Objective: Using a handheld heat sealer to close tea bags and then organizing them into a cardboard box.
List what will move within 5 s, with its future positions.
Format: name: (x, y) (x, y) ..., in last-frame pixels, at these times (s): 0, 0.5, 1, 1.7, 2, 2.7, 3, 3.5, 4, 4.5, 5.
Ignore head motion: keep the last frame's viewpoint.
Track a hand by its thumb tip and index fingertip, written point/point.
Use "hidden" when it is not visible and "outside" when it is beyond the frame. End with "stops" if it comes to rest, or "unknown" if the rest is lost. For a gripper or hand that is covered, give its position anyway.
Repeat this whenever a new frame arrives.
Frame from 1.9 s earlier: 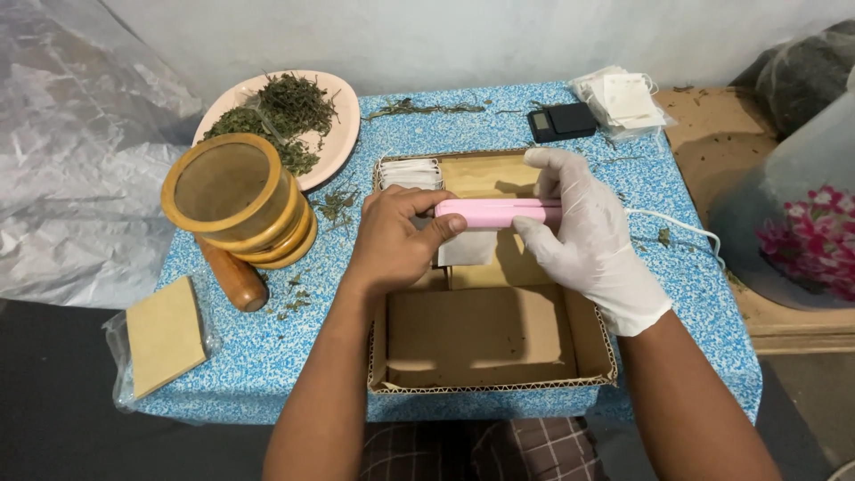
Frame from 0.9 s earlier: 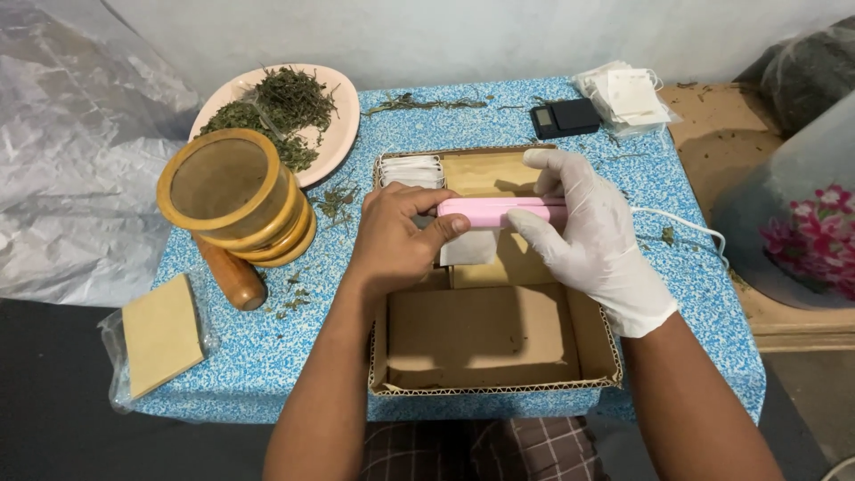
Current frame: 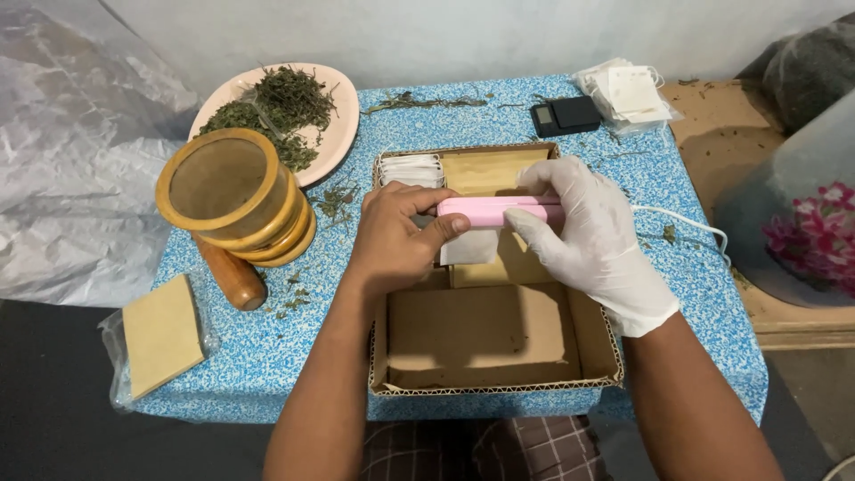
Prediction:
pink handheld heat sealer: (524, 210) (523, 209) (512, 213) (615, 204) (684, 238) (678, 274) (687, 244) (703, 268) stops
white tea bag with string: (469, 246) (469, 246) (474, 247) (491, 278) stops
small kraft paper envelope: hidden hidden hidden (599, 257) (599, 257) (599, 254) (610, 239) (660, 138) (446, 212) (455, 225) (427, 221)
left hand: (466, 219)/(458, 202) (468, 218)/(460, 202) (468, 226)/(458, 205) (573, 221)/(573, 141) (661, 213)/(680, 170) (603, 259)/(610, 193) (607, 188)/(628, 173) (643, 118)/(635, 82) (424, 216)/(394, 204) (473, 274)/(430, 166) (417, 198)/(393, 175)
right hand: (510, 218)/(523, 181) (508, 220)/(524, 167) (500, 232)/(511, 199) (592, 232)/(612, 161) (679, 248)/(716, 187) (676, 254)/(736, 217) (648, 261)/(677, 198) (707, 215)/(831, 132) (513, 194)/(516, 117) (483, 211)/(482, 153) (468, 205)/(485, 127)

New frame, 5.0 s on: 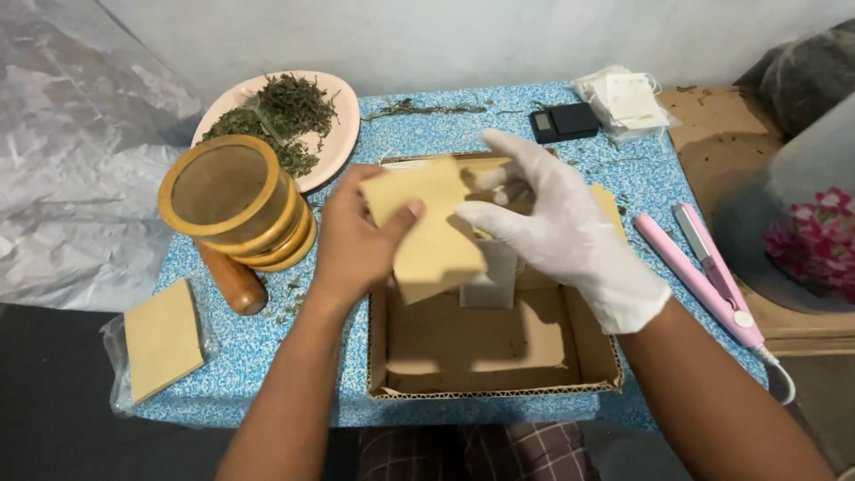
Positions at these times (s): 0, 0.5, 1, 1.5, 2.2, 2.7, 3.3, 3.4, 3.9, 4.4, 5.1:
small kraft paper envelope: (426, 227) (457, 224) (440, 228) (450, 244) (443, 250) (450, 231) (443, 236) (445, 235) (453, 237) stops
left hand: (416, 205)/(392, 182) (422, 246)/(376, 162) (467, 265)/(415, 160) (470, 286)/(438, 177) (456, 282)/(447, 207) (467, 286)/(433, 187) (461, 281)/(429, 203) (461, 277)/(427, 216) (468, 276)/(430, 211) (461, 283)/(435, 204) (463, 297)/(435, 203)
right hand: (466, 212)/(484, 134) (500, 200)/(481, 184) (465, 219)/(459, 150) (466, 233)/(468, 177) (455, 248)/(457, 162) (471, 221)/(472, 146) (462, 246)/(462, 144) (461, 257)/(446, 154) (466, 238)/(470, 143) (474, 248)/(451, 154) (470, 237)/(469, 141)

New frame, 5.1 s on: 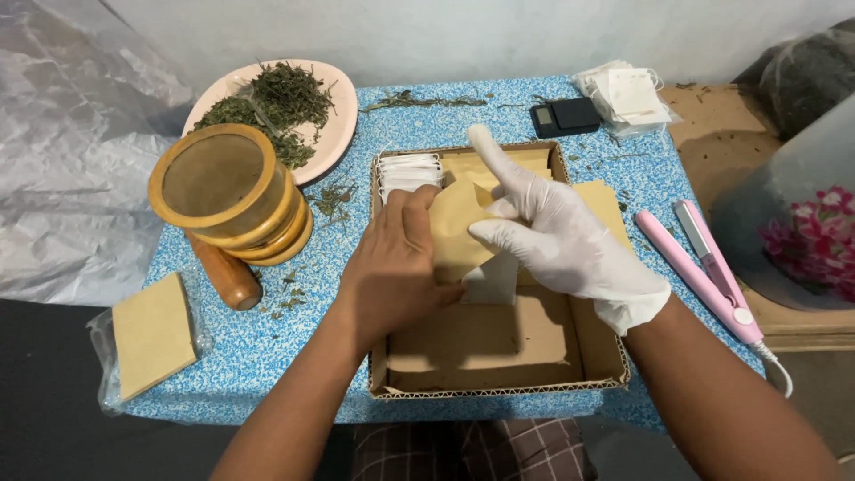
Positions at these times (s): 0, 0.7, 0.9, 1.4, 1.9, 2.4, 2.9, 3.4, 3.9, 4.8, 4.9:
white tea bag with string: (493, 281) (493, 281) (493, 281) (493, 281) (493, 281) (493, 281) (493, 281) (493, 281) (492, 277) (503, 210) (505, 195)
small kraft paper envelope: (457, 232) (454, 233) (461, 245) (455, 248) (451, 251) (448, 237) (457, 238) (448, 241) stops
left hand: (464, 291)/(438, 195) (474, 288)/(440, 180) (469, 293)/(444, 205) (483, 292)/(433, 177) (471, 287)/(442, 209) (476, 285)/(442, 186) (457, 300)/(439, 174) (476, 281)/(442, 208) (472, 276)/(434, 205) (482, 284)/(431, 204) (483, 285)/(430, 206)
right hand: (476, 229)/(475, 130) (463, 240)/(465, 140) (497, 206)/(481, 131) (475, 245)/(453, 146) (474, 243)/(447, 153) (462, 261)/(449, 148) (462, 233)/(459, 143) (476, 227)/(447, 147) (488, 243)/(499, 224) (521, 191)/(503, 148) (532, 185)/(492, 164)

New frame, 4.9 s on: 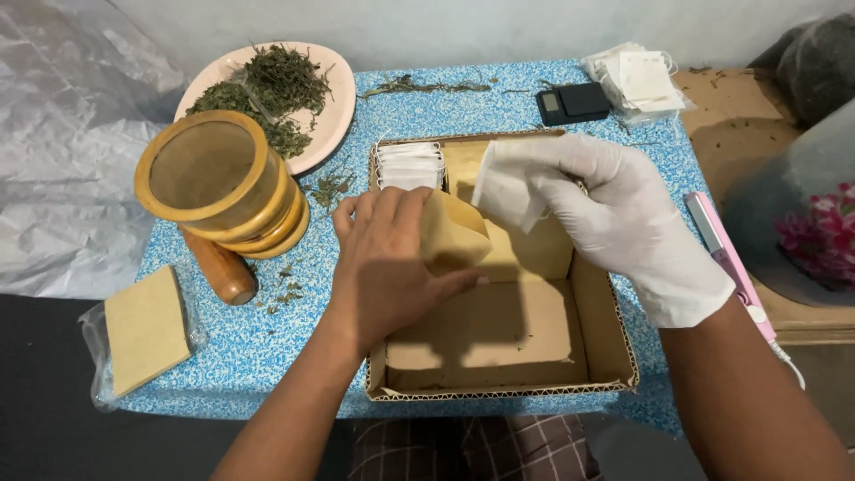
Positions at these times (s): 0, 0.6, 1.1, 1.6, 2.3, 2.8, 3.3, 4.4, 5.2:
white tea bag with string: (512, 186) (504, 174) (484, 177) (488, 174) (475, 185) (479, 192) (482, 185) (480, 176) (492, 193)
small kraft paper envelope: (452, 234) (451, 237) (452, 241) (453, 241) (452, 237) (453, 238) (455, 234) (461, 220) (459, 215)
left hand: (487, 279)/(431, 197) (487, 280)/(434, 192) (484, 287)/(433, 192) (490, 287)/(437, 198) (488, 279)/(430, 187) (494, 280)/(430, 191) (492, 273)/(436, 188) (494, 265)/(434, 176) (481, 258)/(445, 173)
right hand: (540, 175)/(498, 153) (505, 180)/(507, 148) (480, 184)/(481, 151) (485, 189)/(489, 157) (486, 198)/(478, 167) (500, 201)/(496, 183) (513, 189)/(504, 175) (501, 179)/(499, 171) (479, 230)/(482, 103)

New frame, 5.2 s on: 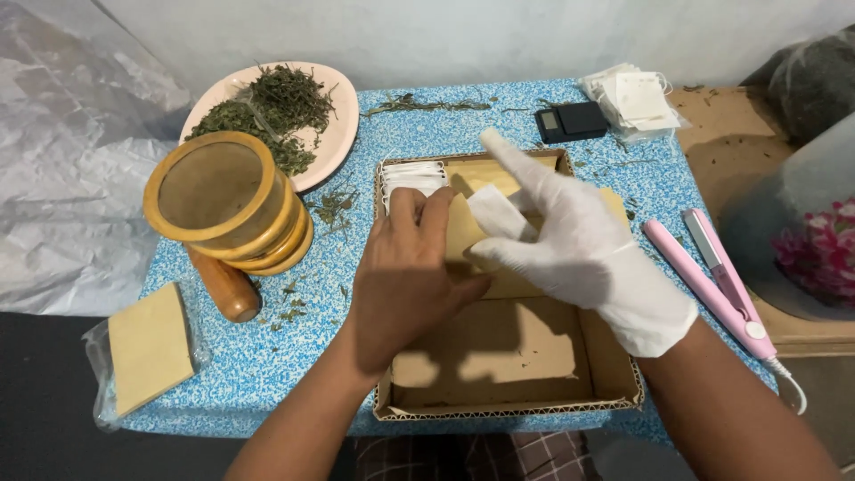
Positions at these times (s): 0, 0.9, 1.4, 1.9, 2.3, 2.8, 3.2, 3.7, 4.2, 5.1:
small kraft paper envelope: (464, 235) (471, 234) (469, 230) (466, 232) (473, 239) (472, 247) (470, 242) (468, 243) (472, 250) (469, 255)
left hand: (484, 277)/(449, 194) (501, 263)/(451, 210) (494, 283)/(446, 209) (508, 285)/(440, 197) (511, 292)/(443, 201) (506, 300)/(447, 212) (509, 299)/(440, 219) (507, 295)/(437, 224) (503, 299)/(441, 232) (500, 302)/(443, 229)
right hand: (484, 251)/(486, 128) (478, 252)/(490, 126) (474, 236)/(478, 131) (480, 236)/(473, 129) (523, 266)/(518, 144) (510, 235)/(513, 141) (509, 230)/(516, 135) (502, 248)/(511, 148) (493, 227)/(501, 134) (488, 229)/(484, 147)

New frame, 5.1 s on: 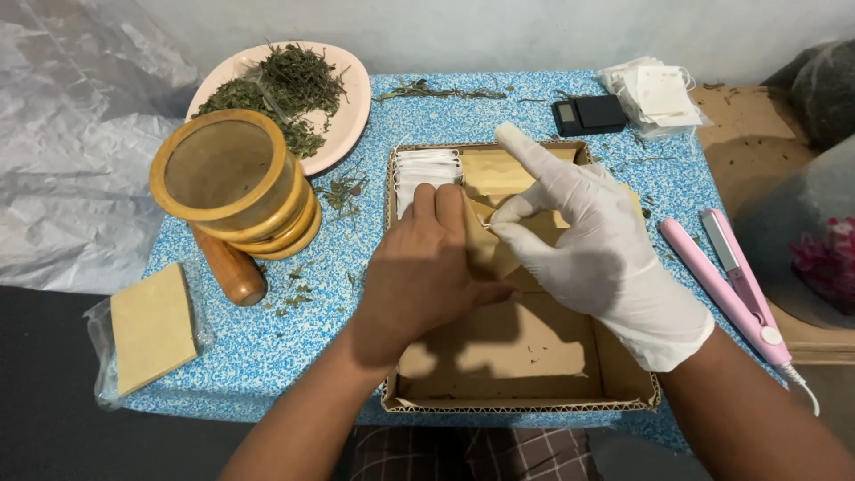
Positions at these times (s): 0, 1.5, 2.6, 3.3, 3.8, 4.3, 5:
small kraft paper envelope: (484, 244) (479, 249) (484, 253) (522, 255) (533, 257) (565, 251) (565, 251)
left hand: (511, 294)/(457, 217) (503, 263)/(480, 226) (497, 254)/(473, 231) (511, 266)/(512, 229) (517, 260)/(516, 213) (538, 265)/(511, 200) (676, 301)/(633, 168)
right hand: (505, 218)/(507, 131) (495, 243)/(493, 248) (498, 237)/(491, 166) (568, 220)/(561, 153) (578, 230)/(575, 165) (582, 249)/(578, 197) (640, 253)/(645, 201)

